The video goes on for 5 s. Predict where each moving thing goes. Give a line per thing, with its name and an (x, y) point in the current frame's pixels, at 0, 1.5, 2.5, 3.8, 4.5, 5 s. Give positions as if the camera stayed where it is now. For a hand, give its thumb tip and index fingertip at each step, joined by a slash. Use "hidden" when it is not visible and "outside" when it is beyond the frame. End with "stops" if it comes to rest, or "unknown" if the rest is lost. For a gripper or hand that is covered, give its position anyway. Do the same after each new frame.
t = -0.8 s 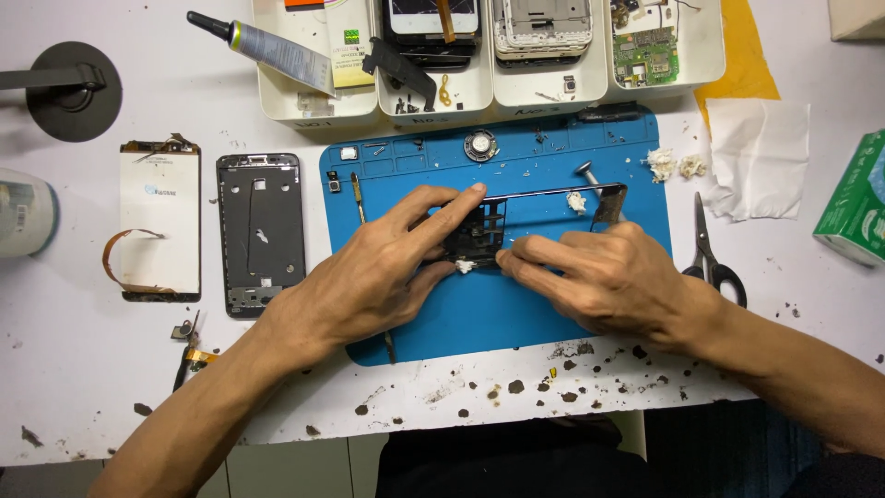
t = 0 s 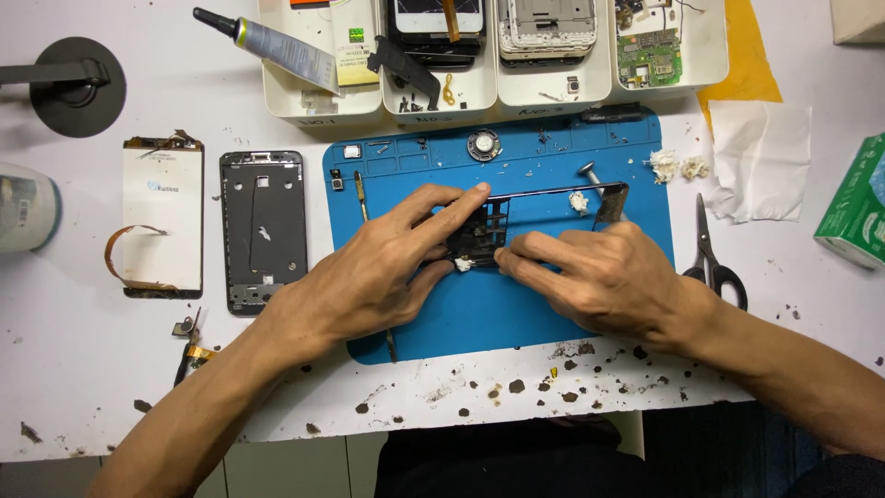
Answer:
black tweezers: (488, 260) (518, 259) (527, 260) (542, 259) (553, 253) (545, 252)
small white tissue wad: (463, 264) (493, 260) (500, 262) (513, 262) (526, 255) (520, 255)
left hand: (448, 266)/(483, 187) (447, 266)/(484, 188) (448, 265)/(486, 188) (454, 255)/(487, 195) (459, 251)/(481, 193) (469, 261)/(487, 210)
right hand: (525, 254)/(507, 252) (555, 254)/(532, 247) (568, 260)/(540, 248) (585, 252)/(554, 247) (605, 255)/(569, 248) (597, 253)/(559, 248)

